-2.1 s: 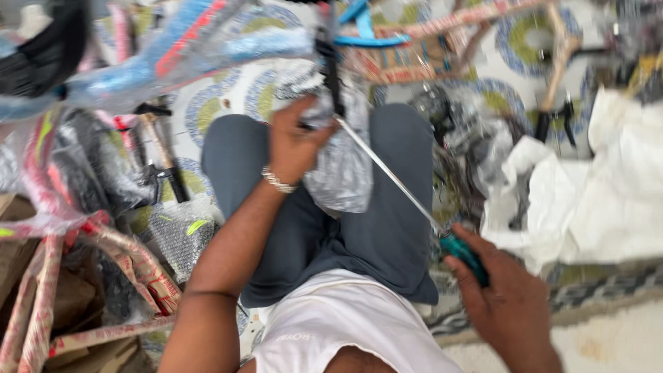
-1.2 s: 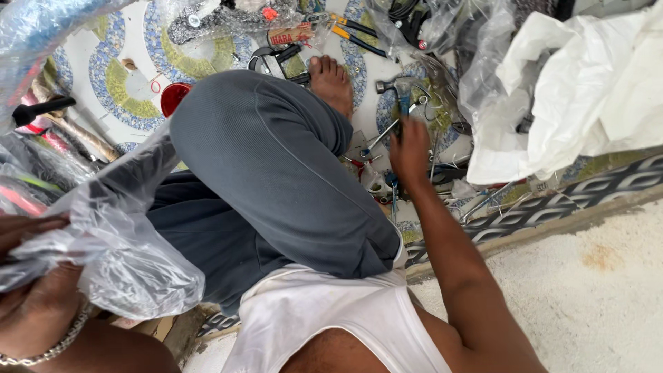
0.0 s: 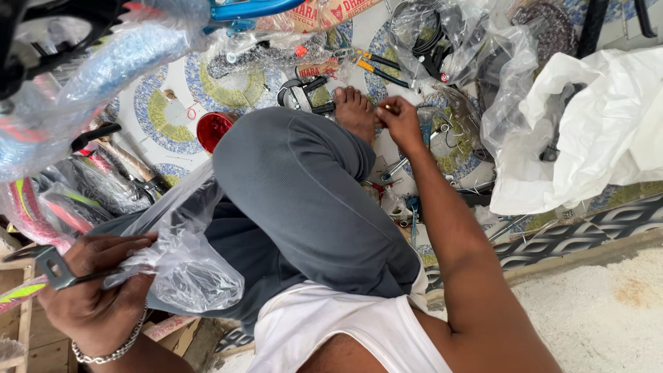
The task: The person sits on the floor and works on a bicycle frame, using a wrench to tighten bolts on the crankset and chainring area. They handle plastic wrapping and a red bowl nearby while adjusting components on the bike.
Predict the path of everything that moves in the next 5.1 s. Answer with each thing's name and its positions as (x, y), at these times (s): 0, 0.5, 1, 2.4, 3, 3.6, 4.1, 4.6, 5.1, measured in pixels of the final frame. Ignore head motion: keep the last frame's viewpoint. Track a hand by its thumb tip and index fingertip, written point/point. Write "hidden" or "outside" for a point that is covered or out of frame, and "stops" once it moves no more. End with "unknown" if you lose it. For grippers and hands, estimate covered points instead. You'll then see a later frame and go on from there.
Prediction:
black mudguard in clear plastic: (174, 228) (184, 210) (180, 206) (487, 46) (509, 55) (527, 38) outside outside outside
black and silver brake caliper: (307, 95) (307, 95) hidden (316, 105) (325, 105) (332, 96) (331, 22) (322, 12) (320, 17)
left hand: (157, 256)/(138, 247) (163, 265)/(158, 254) (155, 281)/(141, 272) (295, 112)/(294, 107) (313, 109)/(304, 107) (310, 98)/(310, 92) (298, 2)/outside outside outside
right hand: (380, 110)/(380, 107) (526, 55)/(506, 72) (319, 159)/(305, 189) (503, 60)/(493, 72) (497, 65)/(486, 77) (539, 57)/(516, 67) outside outside outside

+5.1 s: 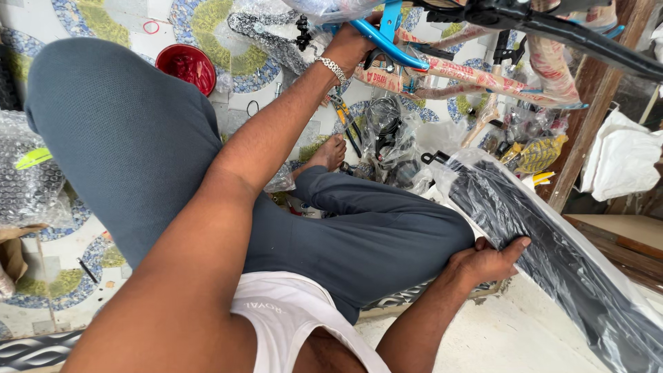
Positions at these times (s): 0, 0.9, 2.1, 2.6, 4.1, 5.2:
black mudguard in clear plastic: (544, 251) (549, 248) (492, 193) (427, 135) (394, 93) hidden
left hand: (388, 39)/(392, 21) (383, 39)/(384, 16) (382, 46)/(388, 20) (385, 44)/(395, 18) (384, 47)/(388, 35) (381, 47)/(386, 38)
right hand: (531, 240)/(517, 243) (526, 238)/(516, 235) (463, 180)/(445, 177) (409, 137)/(402, 145) (426, 79)/(421, 86) (440, 59)/(432, 57)

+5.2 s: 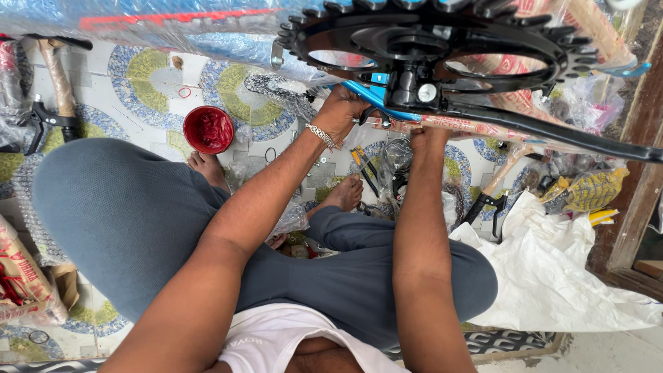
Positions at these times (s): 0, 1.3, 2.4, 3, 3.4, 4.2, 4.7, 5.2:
right hand: (442, 102)/(435, 101) (414, 105)/(407, 110) (391, 168)/(391, 160) (395, 96)/(401, 85) (374, 78)/(391, 77) (378, 74)/(390, 69) (389, 74)/(397, 76) (406, 72)/(407, 67)

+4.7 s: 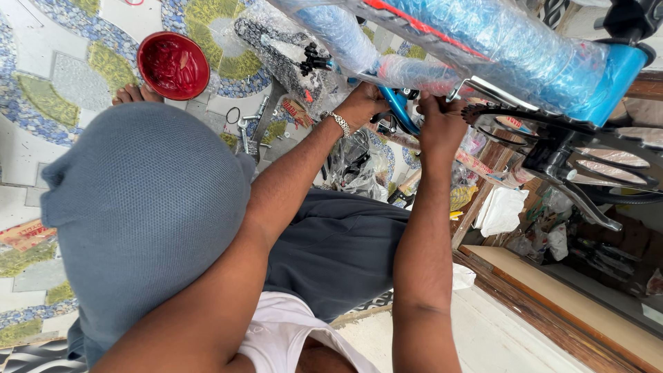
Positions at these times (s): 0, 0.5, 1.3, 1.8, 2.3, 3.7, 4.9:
right hand: (425, 93)/(428, 96) (444, 99)/(445, 95) (405, 97)/(413, 91) (406, 96)/(414, 90) (407, 97)/(412, 94) (407, 102)/(420, 95) (406, 99)/(422, 93)

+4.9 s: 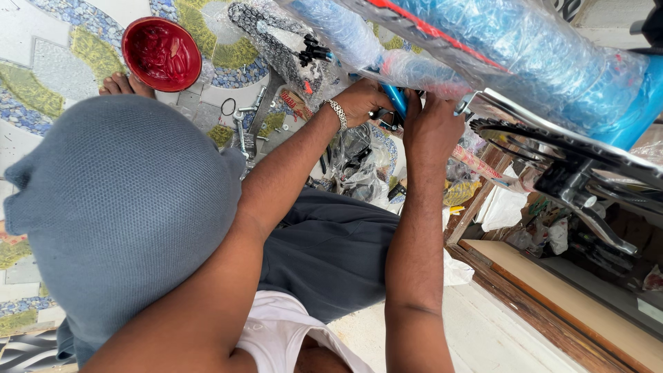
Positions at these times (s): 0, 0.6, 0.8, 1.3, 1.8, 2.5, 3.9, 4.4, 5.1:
left hand: (397, 107)/(400, 98) (391, 101)/(397, 92) (391, 101)/(397, 94) (389, 91)/(392, 92) (389, 86)/(392, 89) (396, 84)/(399, 87) (397, 84)/(401, 87) (397, 82)/(398, 80) (398, 88)/(399, 88)
right hand: (410, 93)/(427, 87) (410, 98)/(429, 91) (411, 97)/(432, 89) (410, 93)/(429, 87) (408, 97)/(428, 90) (409, 87)/(430, 78) (427, 92)/(426, 95) (437, 139)/(433, 146) (381, 114)/(383, 109)

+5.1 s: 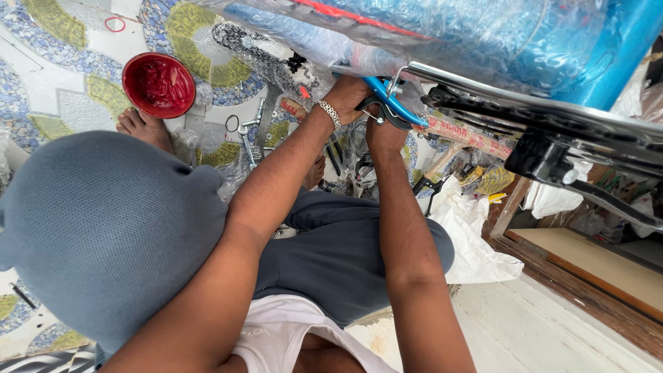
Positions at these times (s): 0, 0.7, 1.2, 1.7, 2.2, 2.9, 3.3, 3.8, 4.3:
left hand: (382, 78)/(385, 78) (381, 75)/(382, 74) (380, 73)/(382, 76) (377, 69)/(379, 70) (377, 70)/(383, 76) (383, 78)/(384, 80) (381, 90)/(383, 93) unknown
right hand: (374, 108)/(376, 103) (373, 104)/(378, 104) (370, 104)/(380, 98) (368, 104)/(373, 97) (404, 121)/(408, 120) (403, 82)/(406, 79) (394, 147)/(403, 134) (486, 278)/(498, 272) (330, 260)/(330, 257)

